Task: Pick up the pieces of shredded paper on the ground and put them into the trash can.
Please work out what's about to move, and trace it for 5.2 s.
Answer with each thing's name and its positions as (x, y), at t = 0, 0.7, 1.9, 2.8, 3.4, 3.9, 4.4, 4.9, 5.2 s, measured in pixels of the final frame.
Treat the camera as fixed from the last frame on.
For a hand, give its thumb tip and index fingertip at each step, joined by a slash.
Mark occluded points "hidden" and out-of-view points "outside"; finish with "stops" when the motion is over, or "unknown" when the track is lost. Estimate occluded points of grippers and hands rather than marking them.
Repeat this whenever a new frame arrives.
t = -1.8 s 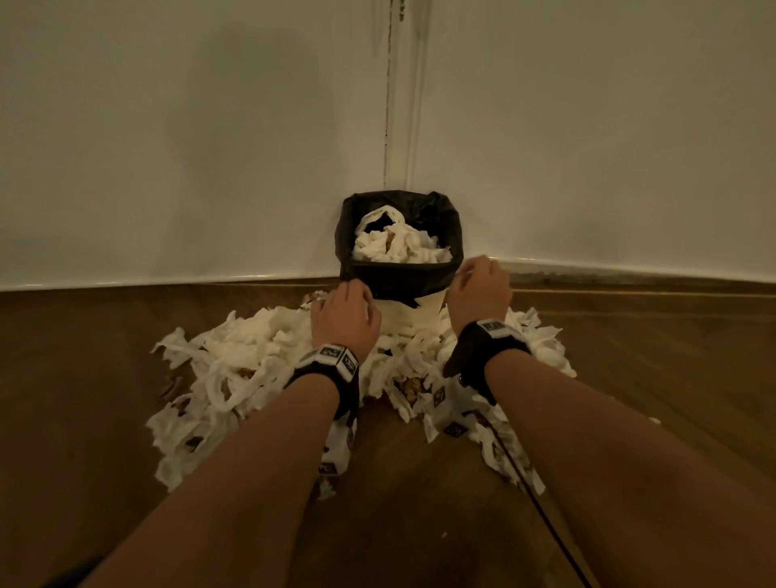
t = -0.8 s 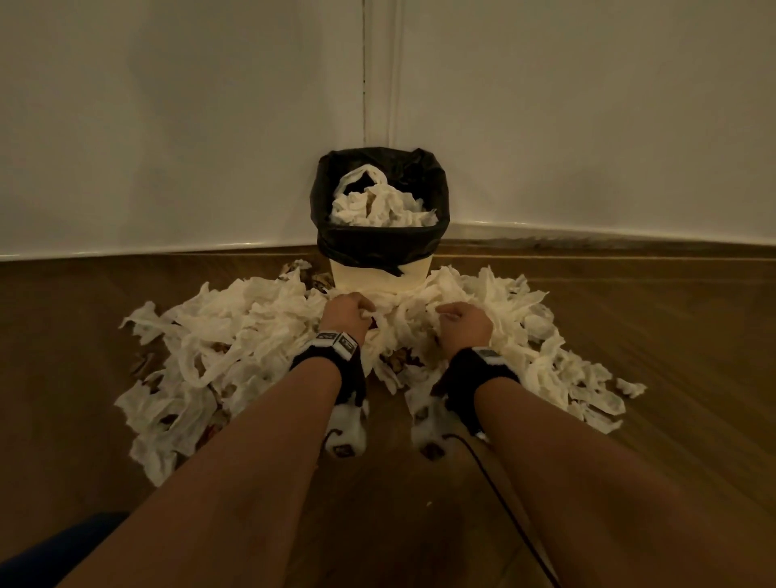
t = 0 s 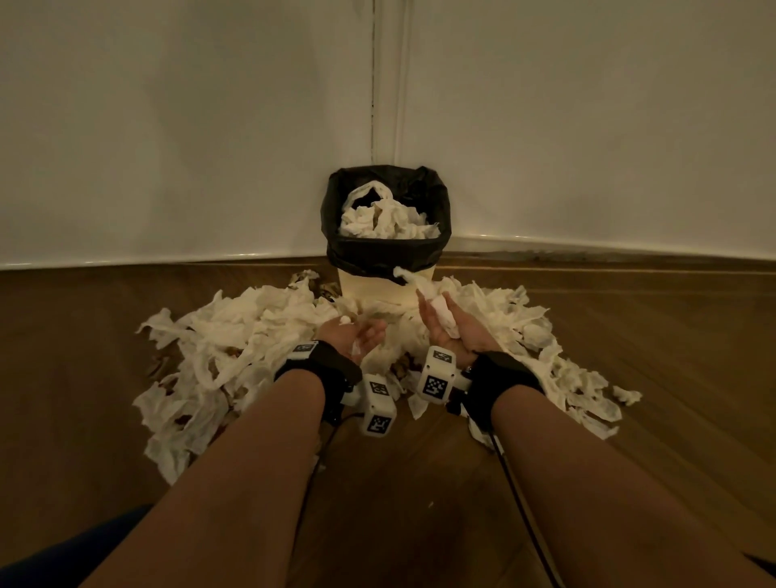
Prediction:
pointed white paper shred: (432, 298) (447, 176) (416, 212) stops
small white paper wad: (352, 327) (372, 189) (355, 222) hidden hidden hidden hidden hidden hidden
brownish crumpled paper scrap: (301, 447) (301, 447) (301, 447) (288, 474) (310, 452) (334, 407) (361, 391) (395, 321) (400, 276)
crumpled white paper shred: hidden hidden hidden (265, 425) (265, 425) (264, 421) (295, 392) (320, 327) (312, 280)
left hand: (359, 321)/(368, 312) (378, 207)/(395, 191) (328, 241)/(337, 224) (304, 485)/(283, 445) (295, 469)/(291, 436) (261, 432)/(271, 431) (280, 382)/(291, 372) (326, 329)/(332, 312) (317, 287)/(317, 284)
right hand: (441, 294)/(426, 292) (454, 203)/(448, 179) (369, 235)/(368, 234) (305, 474)/(286, 439) (321, 461)/(312, 441) (338, 400)/(331, 389) (365, 382)/(357, 367) (395, 321)/(397, 293) (401, 276)/(411, 264)

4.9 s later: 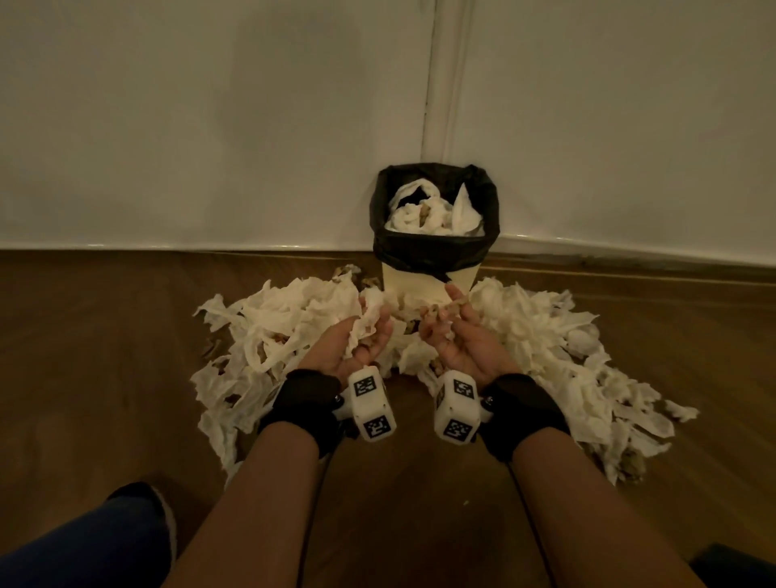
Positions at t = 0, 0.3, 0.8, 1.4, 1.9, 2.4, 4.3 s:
brownish crumpled paper scrap: (441, 315) (450, 270) (485, 179) hidden hidden (462, 228) (462, 228)
crumpled white paper shred: (366, 318) (361, 271) (388, 177) (422, 193) (417, 201) stops
bunch of white paper shreds: hidden hidden hidden hidden hidden (309, 372) (282, 386)
left hand: (372, 320)/(378, 303) (365, 279)/(366, 275) (387, 158)/(401, 177) (436, 222)/(431, 191) (408, 215)/(415, 196) (278, 356)/(282, 337) (238, 399)/(260, 393)
right hand: (439, 316)/(443, 288) (449, 271)/(460, 259) (482, 186)/(474, 169) (441, 213)/(444, 189) (445, 211)/(446, 202) (324, 317)/(316, 308) (337, 364)/(326, 364)

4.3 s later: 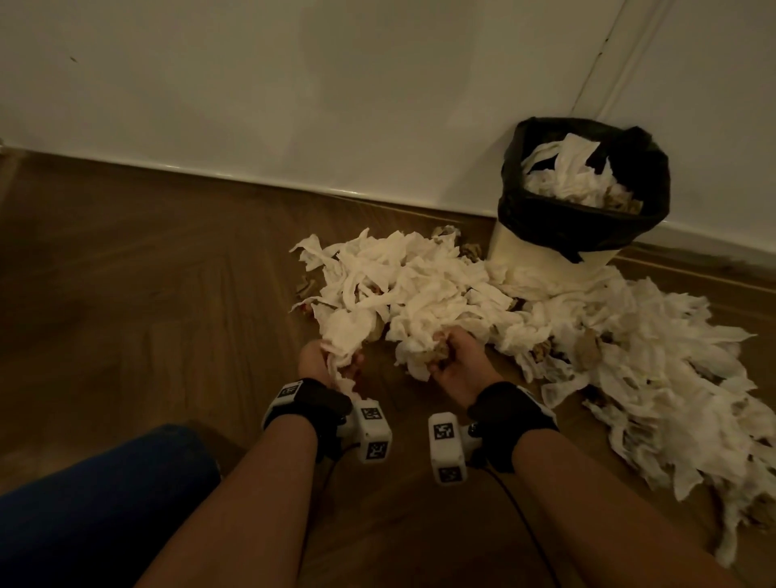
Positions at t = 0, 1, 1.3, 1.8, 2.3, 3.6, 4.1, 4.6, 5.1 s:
bunch of white paper shreds: (378, 339) (395, 334) (430, 277) (584, 132) (585, 173) (576, 181) (575, 188) stops
left hand: (333, 343)/(351, 341) (326, 284)/(344, 285) (380, 249)/(395, 234) (546, 123)/(540, 81) (567, 183)/(572, 156) (565, 192)/(541, 195) (558, 176)/(564, 171) (412, 287)/(421, 265) (385, 362)/(361, 343)
right hand: (439, 329)/(429, 326) (445, 316)/(430, 334) (492, 285)/(499, 285) (656, 166)/(669, 156) (615, 177)/(613, 162) (585, 198)/(577, 193) (618, 180)/(607, 190) (493, 267)/(484, 253) (426, 364)/(433, 341)

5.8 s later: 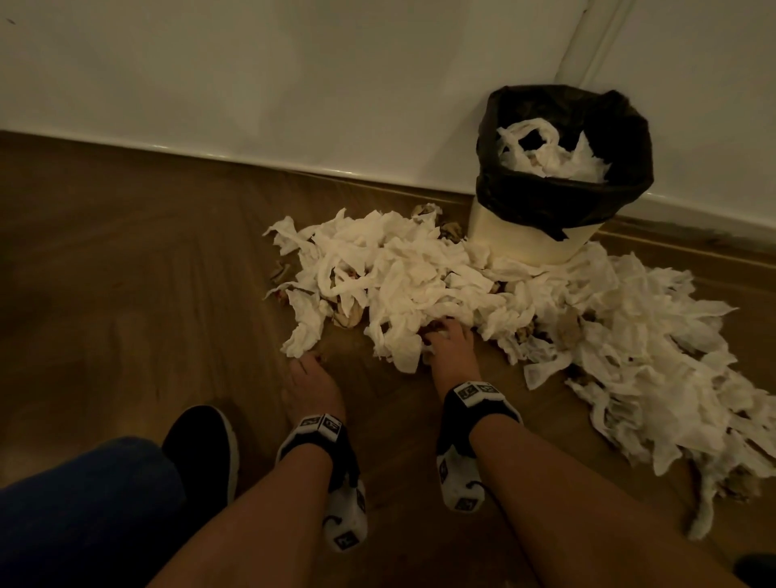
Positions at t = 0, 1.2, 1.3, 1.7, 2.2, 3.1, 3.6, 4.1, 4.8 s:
small red scrap: hidden hidden hidden (604, 65) (583, 89) hidden hidden hidden hidden
white and reddish paper clump: (436, 327) (592, 263) (607, 233) (703, 88) (598, 112) (576, 127) stops
twisted white paper shred: hidden hidden hidden (440, 381) (440, 381) (440, 381) (440, 381) (441, 361) (448, 378)
folded white paper shred: hidden hidden hidden hidden hidden hidden hidden (527, 312) (509, 325)
left hand: (314, 367)/(313, 357) (455, 271)/(453, 253) (490, 235)/(488, 224) (643, 75)/(626, 40) (598, 94)/(585, 77) (490, 156)/(507, 153) (426, 390)/(453, 358) (447, 397)/(467, 362) (439, 386)/(444, 368)
right hand: (429, 350)/(423, 335) (575, 288)/(573, 262) (597, 266)/(592, 223) (728, 86)/(714, 80) (614, 127)/(601, 124) (655, 148)/(635, 134) (552, 229)/(533, 234) (543, 314)/(528, 297) (490, 360)/(485, 336)

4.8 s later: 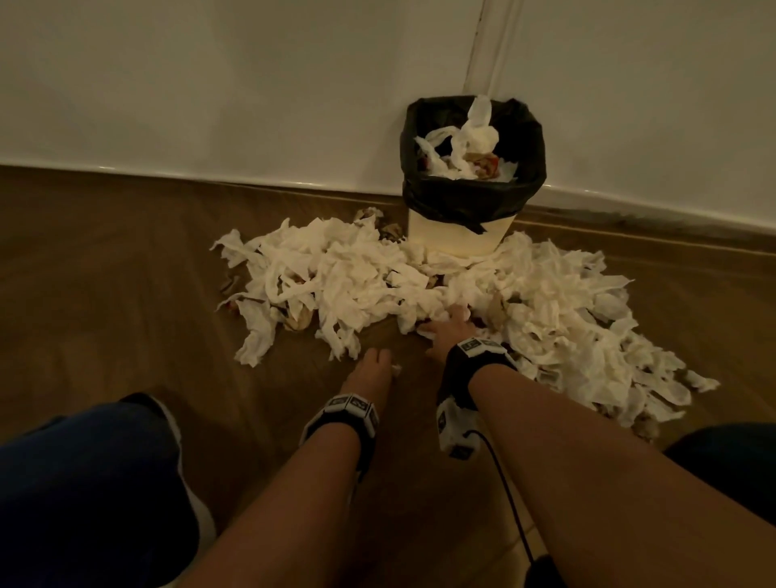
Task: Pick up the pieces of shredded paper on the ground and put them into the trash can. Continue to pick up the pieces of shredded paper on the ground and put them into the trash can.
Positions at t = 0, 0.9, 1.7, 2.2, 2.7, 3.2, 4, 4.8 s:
twisted white paper shred: (393, 369) hidden hidden (426, 128) (443, 159) (438, 163) (432, 155) (432, 155)
folded white paper shred: (444, 315) (483, 289) (551, 204) (576, 123) (532, 118) (516, 123) (507, 133) (512, 151)
left hand: (383, 377)/(388, 359) (388, 327)/(386, 283) (433, 220)/(434, 197) (437, 110)/(449, 107) (460, 163)/(465, 157) (473, 186)/(456, 180) (461, 190)/(456, 162) (406, 349)/(413, 340)
right hand: (429, 348)/(425, 327) (491, 263)/(480, 281) (559, 178)/(540, 194) (584, 91)/(584, 98) (538, 128)/(543, 122) (521, 130)/(520, 123) (498, 129)/(496, 140) (481, 407)/(480, 394)

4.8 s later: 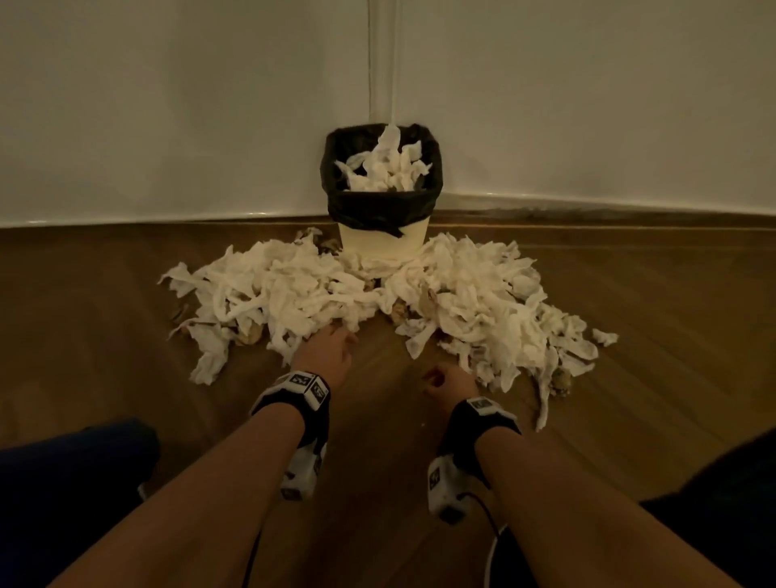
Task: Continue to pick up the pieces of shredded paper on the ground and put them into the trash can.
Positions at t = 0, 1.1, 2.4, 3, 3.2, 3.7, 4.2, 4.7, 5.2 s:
narrow white paper shred: (295, 339) (295, 339) (298, 350) (323, 345) (334, 348) (344, 353) (352, 219) (355, 136) (358, 139)
tiny paper crumb: (422, 424) (420, 428) hidden (454, 393) (453, 398) (452, 391) (422, 188) (415, 143) (411, 150)
left hand: (347, 344)/(353, 337) (321, 357)/(331, 347) (315, 370)/(305, 357) (325, 351)/(328, 341) (326, 349)/(325, 343) (332, 353)/(339, 344) (339, 209)/(344, 202) (362, 137)/(349, 127) (357, 144)/(348, 139)
right hand: (422, 387)/(422, 377) (422, 429)/(428, 429) (420, 420)/(424, 421) (457, 390)/(448, 390) (457, 399)/(447, 399) (451, 388)/(443, 396) (424, 188)/(419, 193) (412, 141)/(420, 150) (409, 149)/(412, 158)

